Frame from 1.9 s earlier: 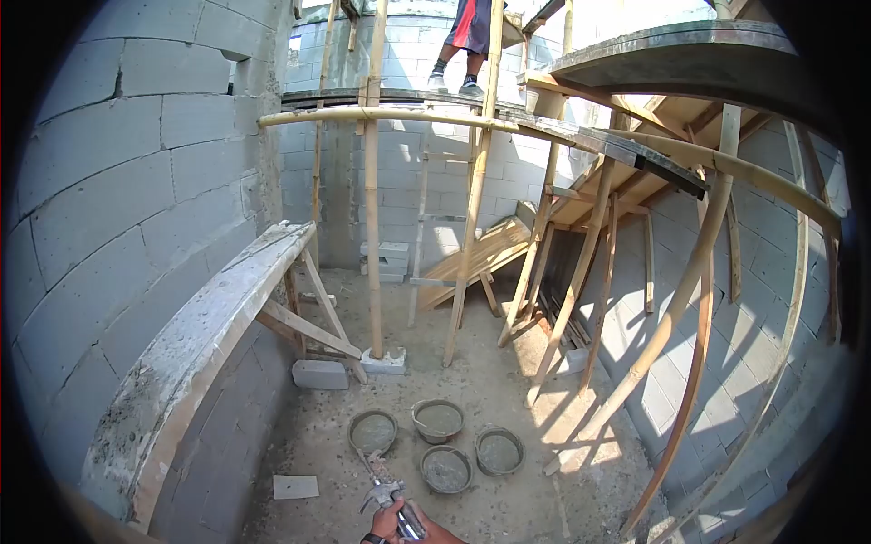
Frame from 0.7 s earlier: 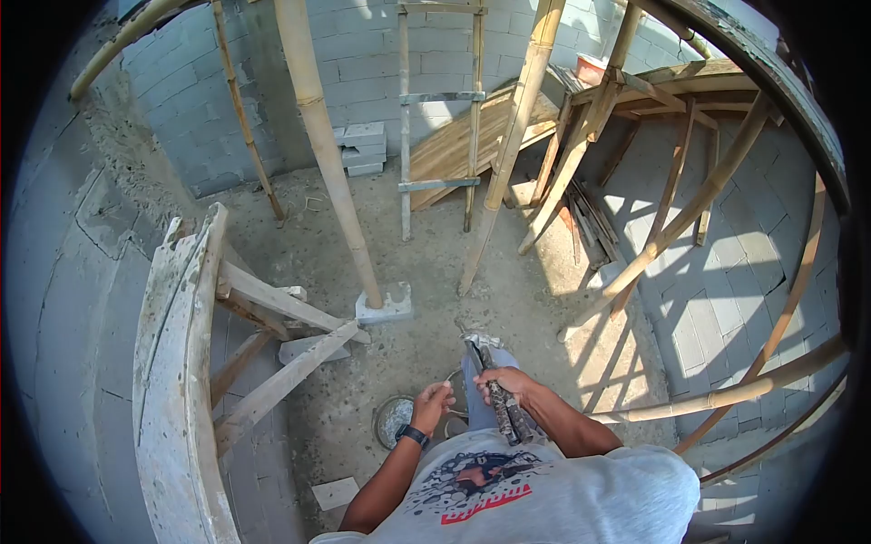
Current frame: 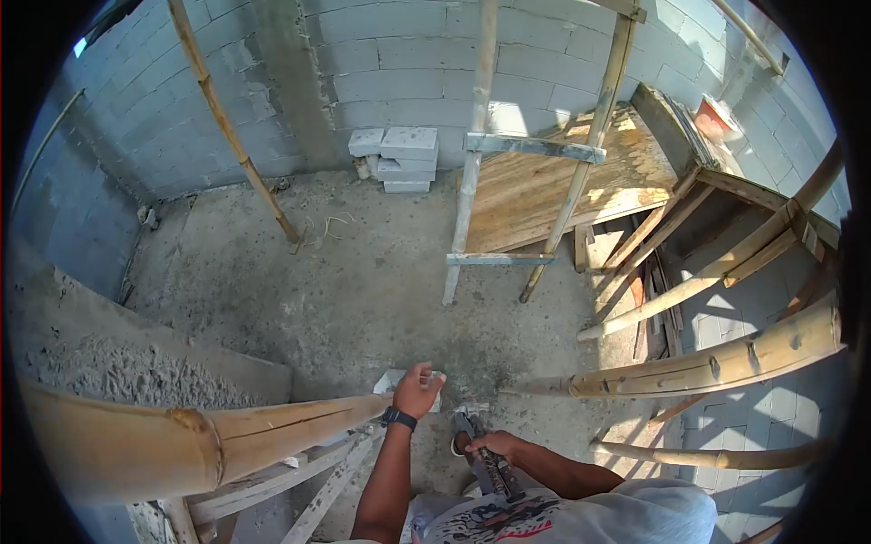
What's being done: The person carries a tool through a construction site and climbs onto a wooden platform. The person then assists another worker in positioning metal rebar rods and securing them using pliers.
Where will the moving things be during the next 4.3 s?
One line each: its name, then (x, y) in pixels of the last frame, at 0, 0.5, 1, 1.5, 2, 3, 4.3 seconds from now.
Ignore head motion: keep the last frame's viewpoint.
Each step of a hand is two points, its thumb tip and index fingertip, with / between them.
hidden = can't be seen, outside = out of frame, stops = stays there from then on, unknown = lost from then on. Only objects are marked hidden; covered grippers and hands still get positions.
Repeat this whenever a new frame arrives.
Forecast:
hammer bundled with a metal bar tool: (487, 456) (446, 287) (387, 163) (434, 131) (480, 90) (648, 62) (635, 53)
left hand: (443, 379)/(428, 366) (388, 331)/(382, 342) (314, 225)/(311, 228) (363, 171)/(364, 176) (434, 125)/(431, 129) (493, 132)/(490, 136) (371, 96)/(369, 102)
right hand: (469, 449)/(473, 452) (433, 310)/(437, 315) (384, 193)/(384, 198) (419, 155)/(421, 160) (471, 116)/(468, 118) (642, 74)/(648, 78) (394, 140)/(395, 145)

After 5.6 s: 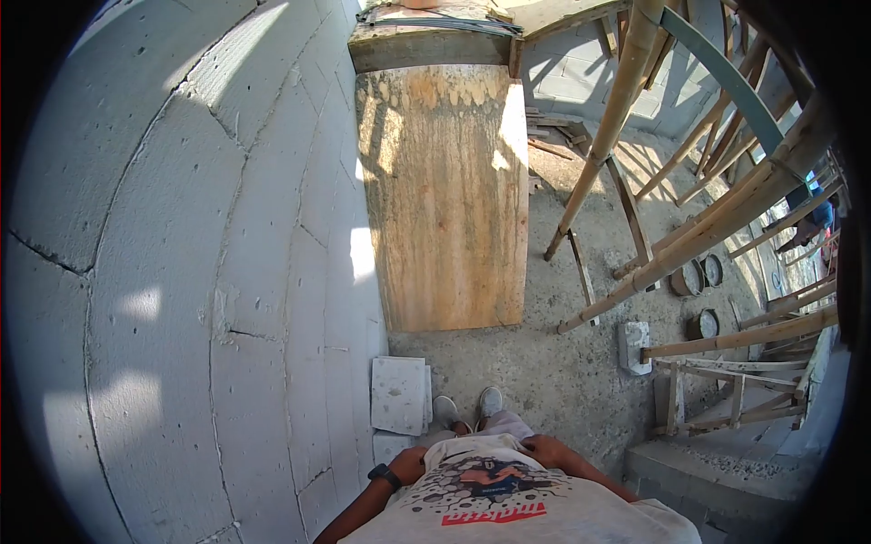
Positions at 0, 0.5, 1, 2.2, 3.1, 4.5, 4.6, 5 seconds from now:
left hand: (431, 464)/(432, 458) (431, 447)/(439, 451) (485, 446)/(486, 447) (487, 382)/(489, 387) (521, 421)/(522, 422) (514, 432)/(504, 438) (514, 423)/(513, 437) (521, 422)/(516, 430)
right hand: (518, 454)/(521, 452) (535, 432)/(540, 439) (566, 414)/(569, 421) (542, 430)/(539, 421) (545, 418)/(540, 414) (562, 416)/(560, 418) (554, 417)/(549, 422) (564, 419)/(565, 421)

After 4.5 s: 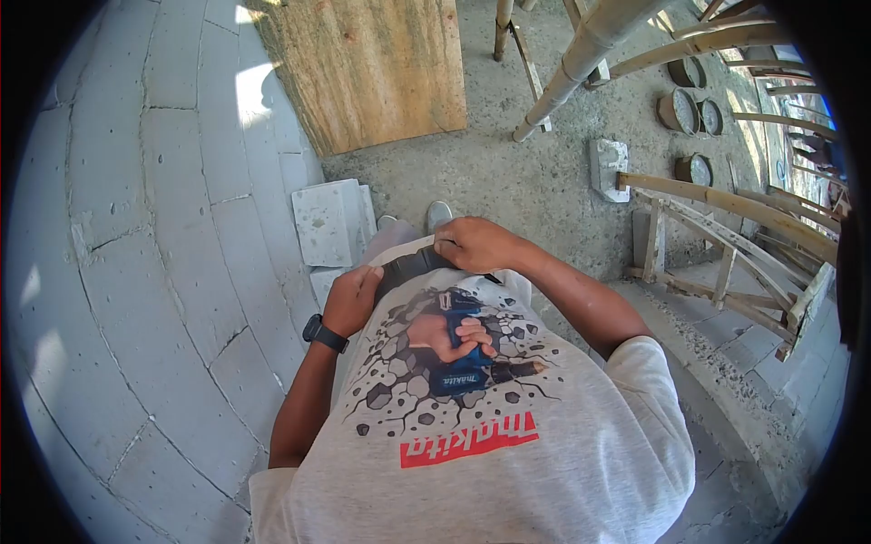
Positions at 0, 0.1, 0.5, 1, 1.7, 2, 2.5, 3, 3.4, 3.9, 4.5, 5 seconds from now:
left hand: (381, 271)/(378, 277) (384, 259)/(391, 277) (399, 256)/(403, 265) (364, 276)/(366, 281) (360, 285)/(351, 299) (353, 337)/(348, 334) (353, 346)/(348, 349) (360, 282)/(348, 291) (351, 246)/(346, 252) (363, 283)/(366, 274) (361, 283)/(360, 285) (350, 259)/(344, 260)
right hand: (443, 253)/(446, 253) (444, 251)/(443, 255) (464, 253)/(468, 255) (423, 249)/(439, 248) (435, 248)/(451, 245) (505, 289)/(506, 285) (520, 328)/(520, 318) (516, 267)/(510, 273) (474, 242)/(487, 240) (478, 236)/(489, 233) (455, 233)/(466, 227) (469, 239)/(485, 235)

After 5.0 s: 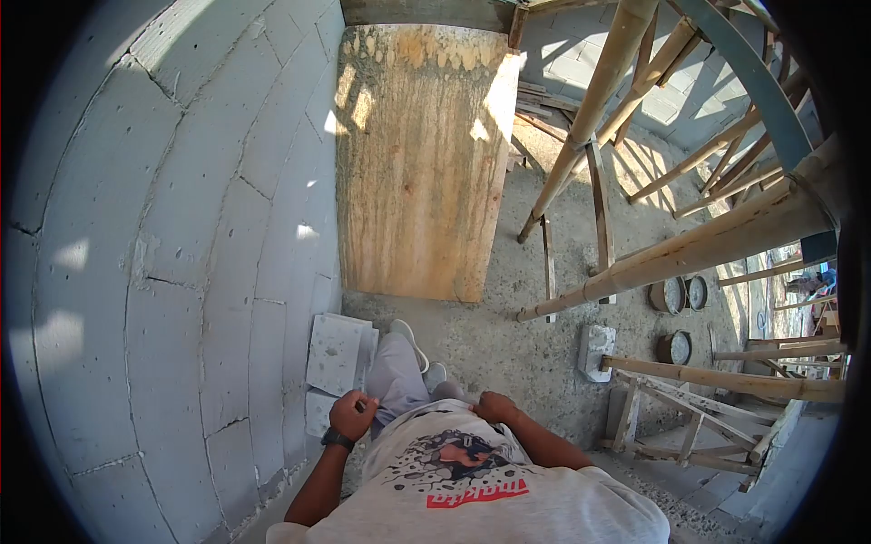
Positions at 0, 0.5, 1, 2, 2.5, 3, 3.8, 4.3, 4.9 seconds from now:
left hand: (376, 404)/(369, 402) (395, 332)/(392, 330) (394, 283)/(387, 282) outside outside outside outside outside outside
right hand: (471, 408)/(484, 407) (488, 347)/(496, 345) (488, 231)/(499, 235) outside outside outside outside outside outside

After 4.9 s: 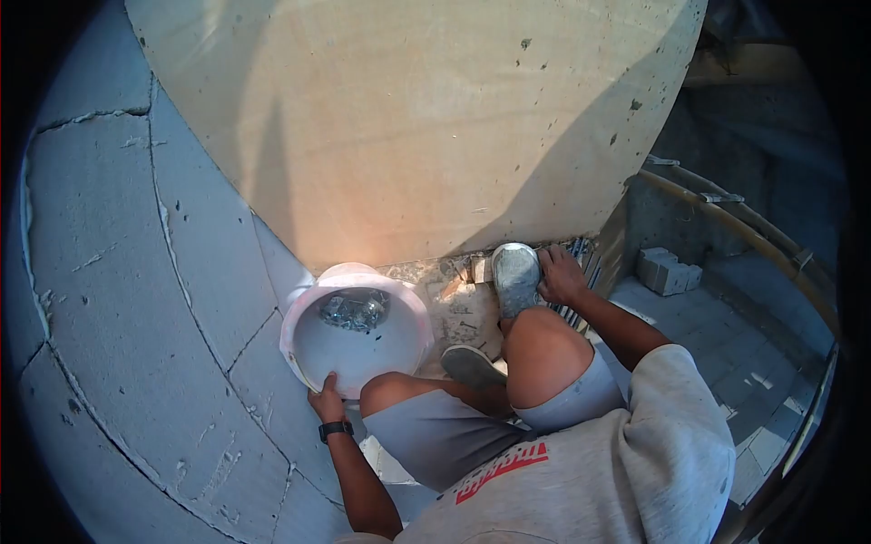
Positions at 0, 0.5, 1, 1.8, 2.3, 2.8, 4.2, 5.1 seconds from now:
orange-pink plastic bucket: (357, 335) (354, 324) (355, 328) (372, 359) (381, 398) stops
short wooden block: (483, 269) (483, 269) (527, 259) (369, 365) stops
left hand: (331, 374)/(323, 369) (323, 370)/(317, 363) (325, 374)/(320, 365) (367, 412)/(352, 399) (375, 438)/(370, 434) (365, 447)/(338, 438) (398, 309)/(392, 311) (471, 330)/(455, 339)
right hand: (547, 279)/(543, 257) (545, 274)/(537, 248) (573, 242)/(552, 221) (468, 266)/(461, 258) (468, 274)/(460, 265) (459, 275)/(451, 268) (466, 324)/(460, 315) (434, 298)/(429, 291)

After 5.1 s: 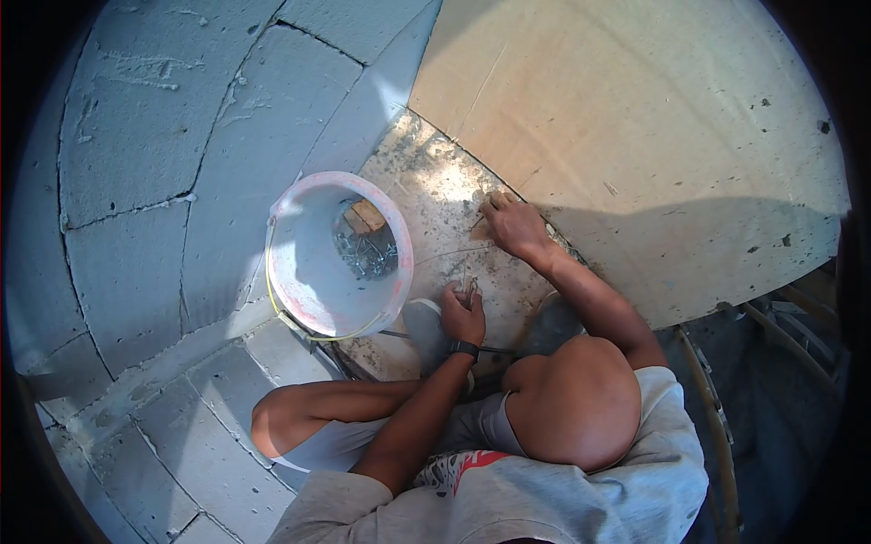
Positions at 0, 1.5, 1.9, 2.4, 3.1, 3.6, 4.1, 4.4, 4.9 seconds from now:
handful of metal nails: (465, 290) (456, 273) (463, 278) (472, 284) (481, 288) (489, 254) (489, 252) (497, 268) (498, 242)
left hand: (479, 293)/(457, 286) (459, 272)/(451, 266) (460, 270)/(451, 266) (481, 291)/(470, 287) (481, 273)/(482, 272) (495, 255)/(488, 252) (497, 255)/(497, 260) (504, 265)/(507, 268) (480, 230)/(501, 229)
right hand: (489, 224)/(492, 213) (497, 219)/(498, 217) (499, 217)/(498, 210) (497, 221)/(496, 214) (504, 223)/(505, 216) (500, 227)/(500, 219) (527, 221)/(527, 209) (511, 222)/(509, 213) (500, 252)/(508, 233)

